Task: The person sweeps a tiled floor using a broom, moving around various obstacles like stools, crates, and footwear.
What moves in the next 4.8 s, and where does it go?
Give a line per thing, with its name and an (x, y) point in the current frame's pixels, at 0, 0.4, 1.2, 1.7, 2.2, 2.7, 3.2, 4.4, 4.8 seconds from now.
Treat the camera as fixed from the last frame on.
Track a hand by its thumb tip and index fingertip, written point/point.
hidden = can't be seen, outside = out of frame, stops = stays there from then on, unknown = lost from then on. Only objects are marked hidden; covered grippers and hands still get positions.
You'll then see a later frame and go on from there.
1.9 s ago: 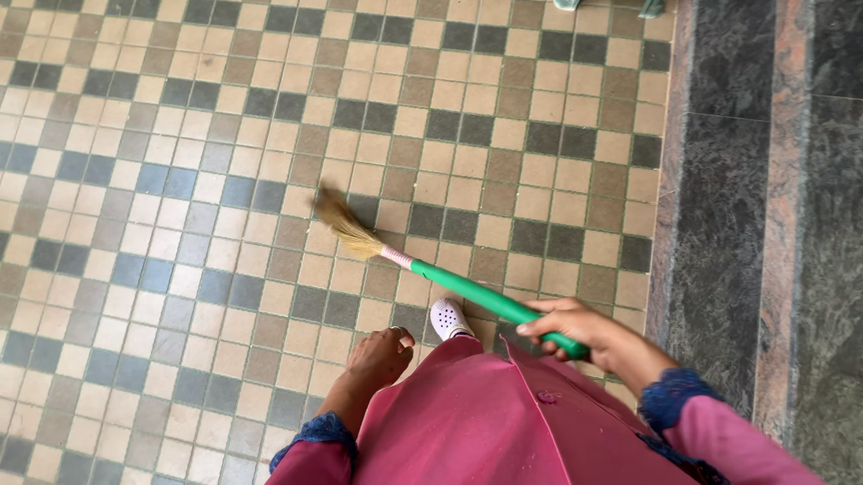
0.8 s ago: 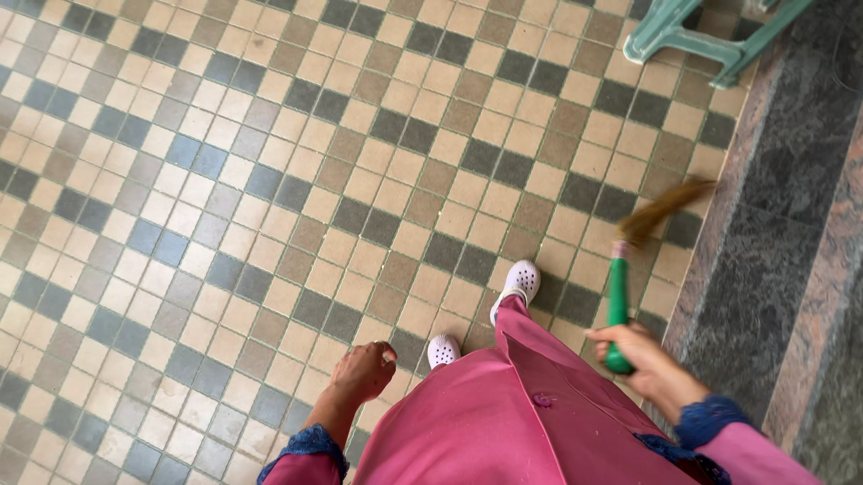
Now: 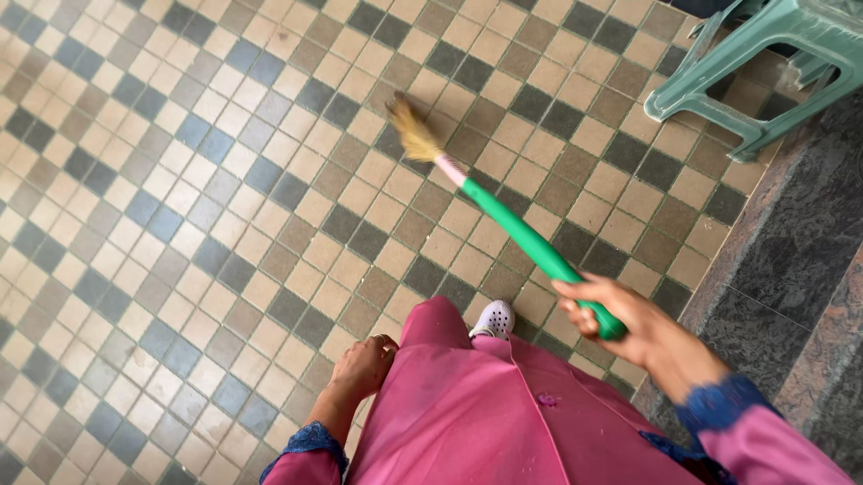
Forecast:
grass broom with green handle: (483, 199) (610, 190) (424, 98) (457, 6) (574, 52) outside outside outside outside
left hand: (390, 352)/(394, 351) (398, 325)/(400, 324) (358, 197)/(364, 199) (316, 165)/(323, 168) (325, 159)/(334, 164) (327, 113)/(334, 119) (379, 34)/(384, 42) outside outside
right hand: (560, 286)/(560, 284) (622, 292)/(616, 288) (464, 184)/(468, 186) (494, 112)/(495, 120) (588, 93)/(595, 101) (471, 64)/(478, 63) outside outside outside

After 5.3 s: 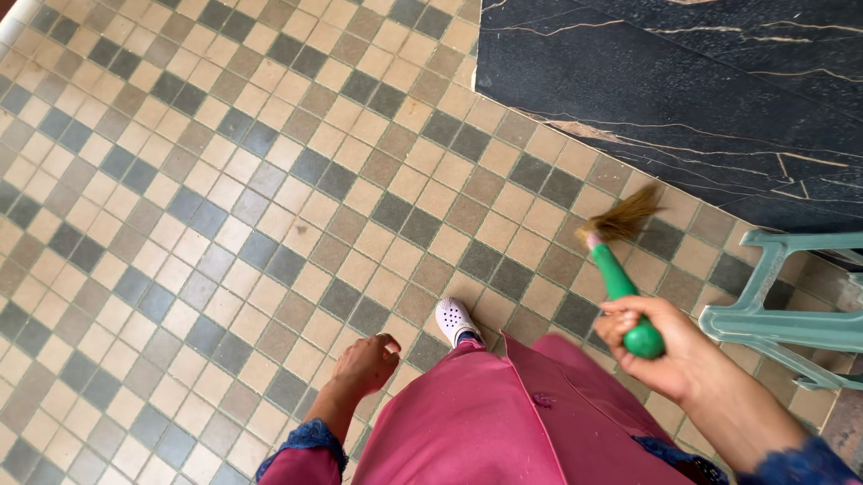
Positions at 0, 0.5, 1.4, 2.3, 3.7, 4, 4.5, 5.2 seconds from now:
grass broom with green handle: (607, 263) (449, 201) (487, 112) outside (232, 28) outside outside outside
left hand: (392, 355)/(395, 349) (367, 346)/(372, 341) (376, 260)/(381, 258) (382, 211)/(384, 215) (257, 174)/(265, 179) (245, 177)/(254, 181) (236, 155)/(246, 160) (224, 60)/(234, 69)
right hand: (605, 302)/(608, 305) (485, 283)/(497, 279) (538, 184)/(547, 175) (514, 17)/(507, 34) outside/(315, 7) outside outside outside

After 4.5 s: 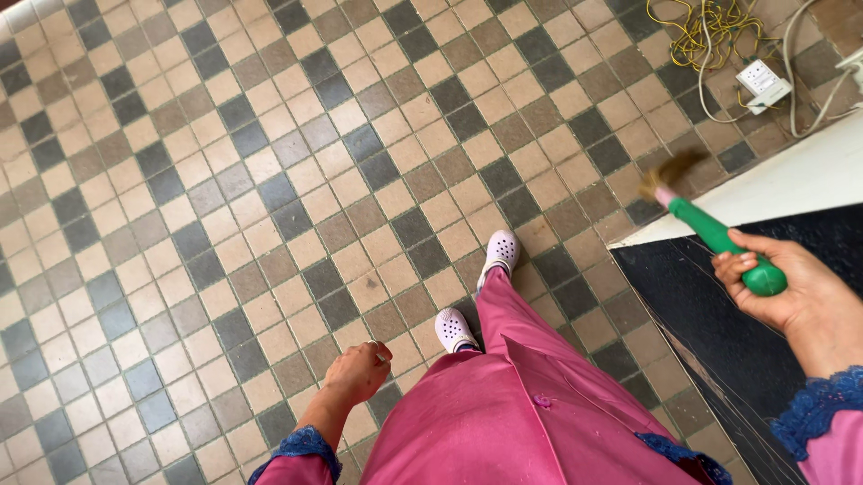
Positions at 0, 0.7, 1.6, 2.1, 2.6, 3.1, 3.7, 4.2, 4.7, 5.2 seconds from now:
grass broom with green handle: (688, 213) (521, 130) outside (649, 31) outside outside outside outside outside outside
left hand: (382, 364)/(385, 357) (422, 254)/(423, 253) (436, 201)/(436, 204) (417, 177)/(418, 183) (390, 79)/(395, 86) (345, 74)/(350, 82) (344, 62)/(352, 70) (334, 27)/(339, 37) outside outside
right hand: (735, 233)/(717, 249) (573, 198)/(571, 175) (710, 38)/(698, 51) (673, 61)/(676, 69) (479, 31)/(492, 22) outside outside outside outside outside

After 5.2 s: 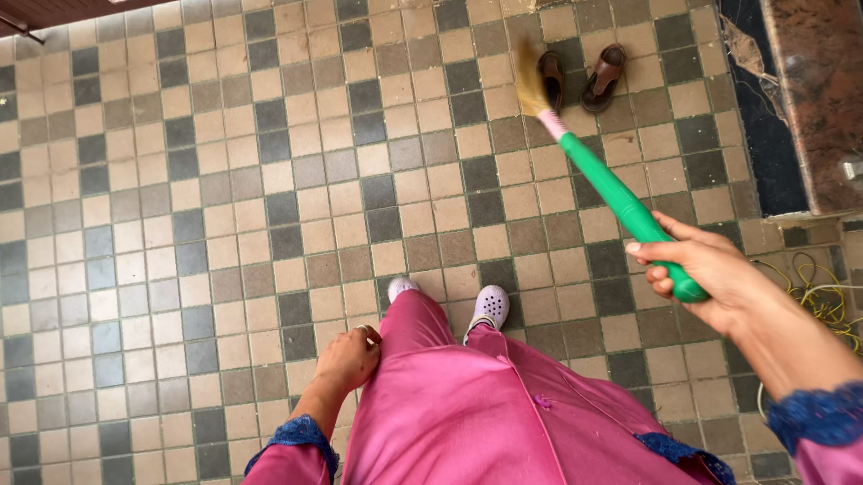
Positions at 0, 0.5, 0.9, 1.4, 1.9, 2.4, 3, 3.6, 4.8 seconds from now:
grass broom with green handle: (583, 158) (435, 193) (313, 188) (362, 31) (407, 50) (230, 47) outside outside outside
left hand: (375, 345)/(376, 339) (355, 297)/(361, 292) (309, 257)/(316, 255) (247, 238)/(257, 236) (234, 233)/(246, 232) (223, 210)/(232, 212) (252, 154)/(258, 158) (248, 145)/(255, 151) (155, 96)/(165, 102)
right hand: (637, 254)/(650, 213) (479, 285)/(491, 237) (384, 236)/(394, 213) (416, 108)/(427, 108) (420, 107)/(430, 109) (288, 69)/(295, 72) outside outside (221, 7)/outside

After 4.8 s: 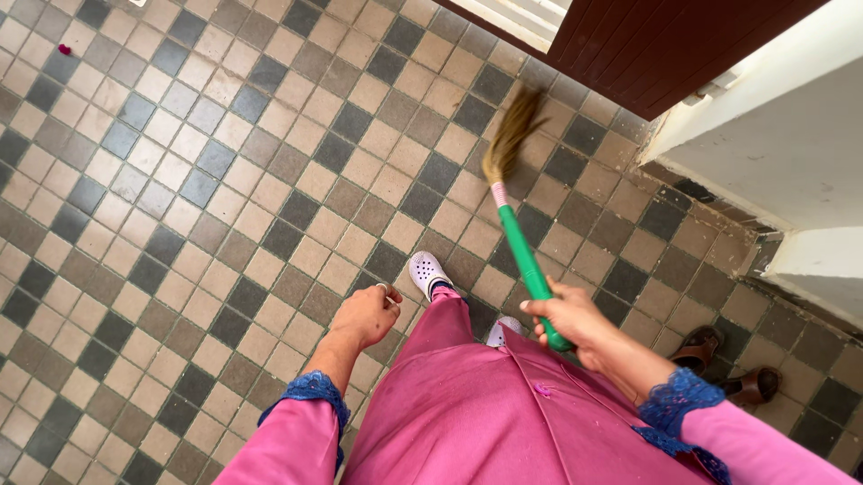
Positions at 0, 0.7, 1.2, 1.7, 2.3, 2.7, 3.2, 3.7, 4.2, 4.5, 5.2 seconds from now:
grass broom with green handle: (511, 225) (389, 150) (500, 141) (333, 110) (70, 135) (74, 284) (126, 266) (24, 121) outside outside outside
left hand: (394, 309)/(395, 301) (333, 275)/(336, 270) (304, 307)/(308, 303) (250, 287)/(256, 283) (186, 304)/(195, 302) (168, 302)/(177, 300) (178, 341)/(188, 340) (80, 365)/(93, 361) (92, 442)/(104, 437) (100, 439)/(112, 435) (33, 470)/(47, 466)
right hand: (524, 310)/(544, 280) (500, 216)/(494, 211) (534, 175)/(540, 184) (358, 156)/(370, 156) (175, 147)/(188, 139) (180, 207)/(144, 211) (185, 178)/(174, 163) (83, 128)/(110, 135) (61, 245)/(65, 220) outside outside

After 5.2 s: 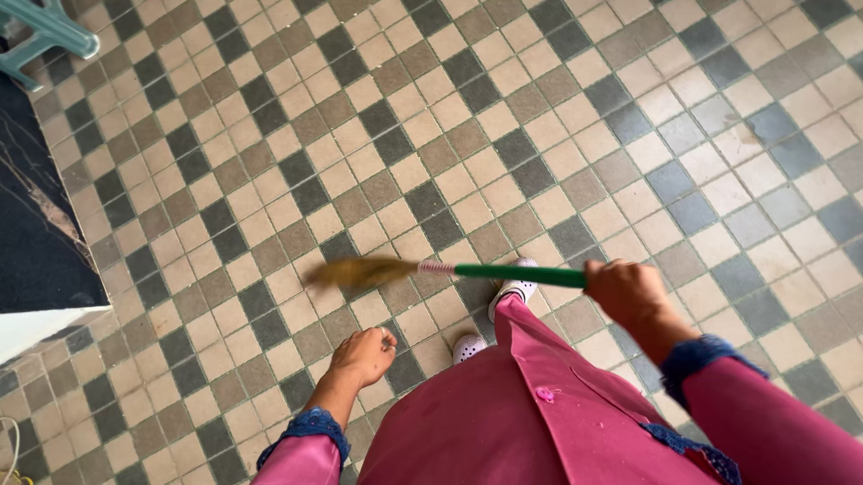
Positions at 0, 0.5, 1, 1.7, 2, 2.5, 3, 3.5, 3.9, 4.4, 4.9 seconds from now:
grass broom with green handle: (465, 271) (646, 174) (712, 112) (375, 142) (386, 109) outside outside outside outside outside outside
left hand: (390, 353)/(391, 345) (451, 290)/(451, 285) (441, 257)/(441, 255) (370, 178)/(373, 178) (331, 159)/(335, 160) (313, 171)/(320, 176) (270, 96)/(277, 104) (224, 27)/(232, 36) (198, 20)/(209, 32) outside outside
right hand: (583, 286)/(607, 277) (692, 261)/(696, 296) (699, 211)/(707, 256) (479, 151)/(489, 130) (497, 105)/(510, 88) outside/(528, 29) outside outside outside outside outside

